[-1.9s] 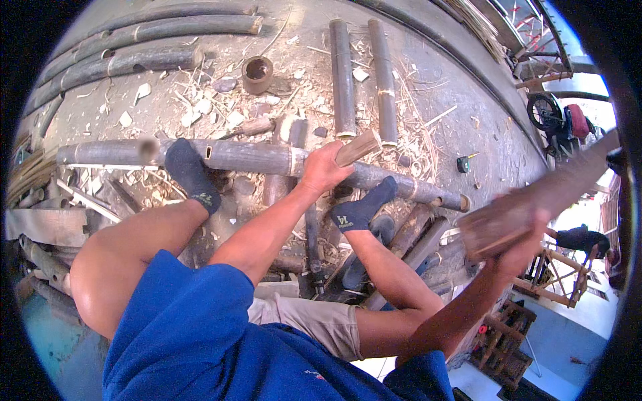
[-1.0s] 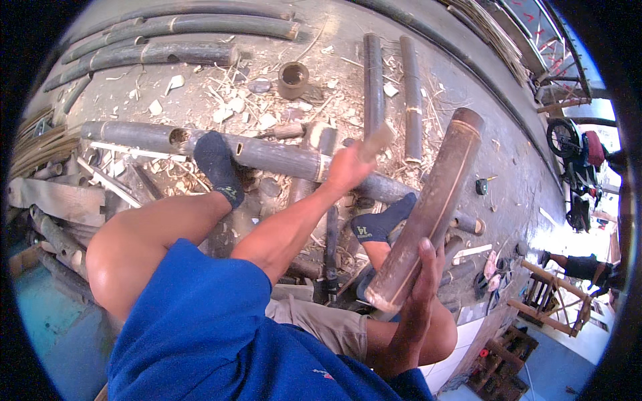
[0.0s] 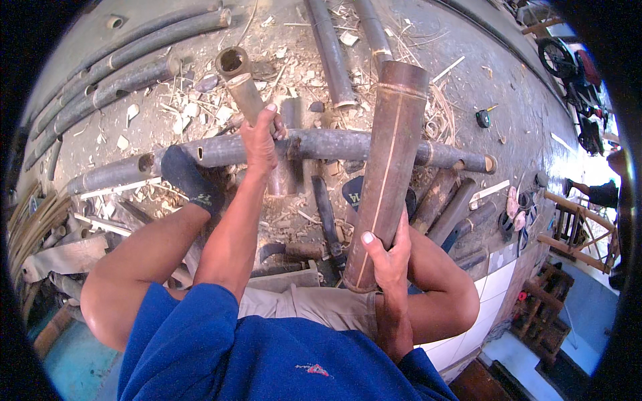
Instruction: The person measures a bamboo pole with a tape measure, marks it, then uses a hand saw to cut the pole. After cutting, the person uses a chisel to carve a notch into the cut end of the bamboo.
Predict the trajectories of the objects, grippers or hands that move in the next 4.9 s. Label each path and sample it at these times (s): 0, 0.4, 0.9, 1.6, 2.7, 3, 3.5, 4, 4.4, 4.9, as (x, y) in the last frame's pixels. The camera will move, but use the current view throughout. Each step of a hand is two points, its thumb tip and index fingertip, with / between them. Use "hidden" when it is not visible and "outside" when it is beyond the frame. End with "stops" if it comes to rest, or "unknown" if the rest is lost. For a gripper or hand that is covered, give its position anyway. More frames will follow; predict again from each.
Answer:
thick short bamboo mallet: (387, 175) (381, 172) (302, 93) (317, 91) (467, 114) (394, 95) (434, 44) (410, 94) (440, 63) (373, 130)
wooden-handled chisel: (254, 110) (261, 110) (275, 112) (279, 107) (334, 111) (326, 102) (339, 100) (293, 97) (290, 96) (239, 128)
left hand: (271, 105)/(268, 109) (279, 106)/(278, 112) (296, 104)/(291, 101) (297, 111)/(294, 112) (348, 118)/(330, 107) (340, 107)/(324, 102) (349, 111)/(332, 106) (309, 101)/(304, 103) (307, 99)/(303, 105) (241, 112)/(249, 112)
right hand: (364, 233)/(394, 194) (357, 229)/(388, 188) (331, 134)/(332, 61) (334, 117)/(343, 51) (427, 189)/(467, 147) (388, 136)/(412, 70) (400, 71)/(426, 49) (397, 122)/(420, 79) (415, 52)/(443, 23) (374, 175)/(398, 123)

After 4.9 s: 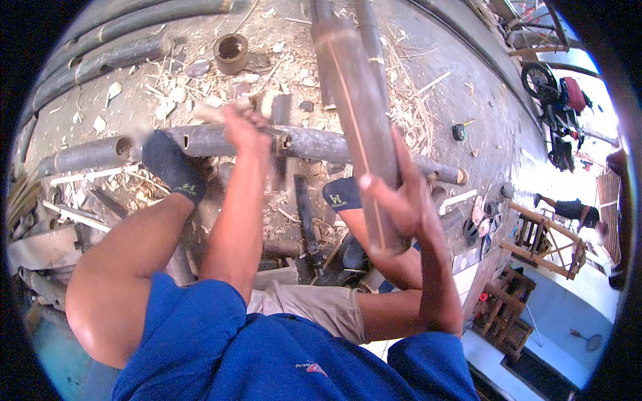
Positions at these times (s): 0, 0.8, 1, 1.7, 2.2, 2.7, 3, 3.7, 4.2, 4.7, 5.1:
thick short bamboo mallet: (361, 135) (327, 237) stops
wooden-handled chisel: (229, 119) (378, 157) (383, 185) (283, 183) (300, 179) (296, 174) (288, 177) (282, 174) (299, 165) (292, 230) (308, 214)
long notched bamboo pole: (269, 141) (269, 141) (269, 141) (259, 140) (259, 140) (258, 140) (259, 140) (258, 140) (260, 139) (271, 136) (252, 138)
left hand: (232, 103)/(241, 104) (392, 176)/(389, 141) (379, 207)/(393, 172) (239, 161)/(244, 127) (240, 161)/(247, 125) (240, 163)/(246, 126) (239, 160)/(248, 125) (241, 161)/(245, 128) (248, 160)/(254, 121) (235, 152)/(249, 116) (223, 159)/(233, 116)
right hand: (369, 182)/(394, 134) (334, 235)/(333, 214) (390, 178)/(364, 160) (272, 176)/(278, 173) (288, 183)/(294, 178) (283, 172)/(291, 169) (275, 174)/(283, 173) (271, 168)/(282, 167) (290, 175)/(303, 165) (285, 238)/(298, 227) (299, 226)/(315, 208)

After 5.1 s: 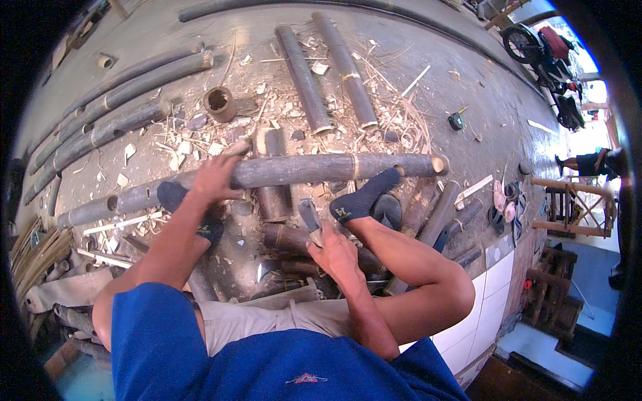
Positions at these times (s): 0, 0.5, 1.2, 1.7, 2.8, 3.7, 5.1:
thick short bamboo mallet: (301, 242) (301, 242) (301, 242) (290, 241) (389, 182) (374, 151) (402, 183)
wooden-handled chisel: (316, 233) (314, 221) (262, 116) (190, 83) (344, 163) (336, 156) (324, 151)
long notched bamboo pole: (254, 173) (273, 170) (252, 169) stops
left hand: (235, 197)/(236, 158) (280, 189)/(272, 154) (275, 123)/(257, 112) (200, 73)/(197, 81) (353, 174)/(341, 154) (346, 167)/(333, 155) (336, 155)/(326, 146)
right hand: (309, 244)/(322, 226) (316, 237)/(323, 217) (333, 248)/(340, 213) (327, 272)/(332, 244) (395, 262)/(387, 251) (393, 204)/(419, 177) (368, 245)/(379, 221)

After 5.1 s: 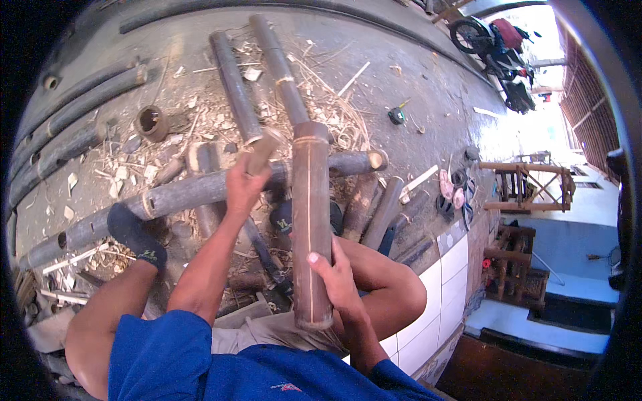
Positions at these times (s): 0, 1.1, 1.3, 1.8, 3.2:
thick short bamboo mallet: (312, 223) (302, 214) (302, 209) (295, 150) (221, 121)
wooden-handled chisel: (257, 163) (188, 162) (188, 159) (195, 157) (219, 152)
left hand: (269, 167)/(258, 158) (201, 155)/(203, 158) (202, 153)/(204, 157) (209, 151)/(209, 156) (234, 153)/(228, 151)
right hand: (308, 258)/(318, 230) (295, 265)/(309, 230) (295, 262)/(308, 226) (290, 221)/(326, 168) (271, 151)/(270, 85)

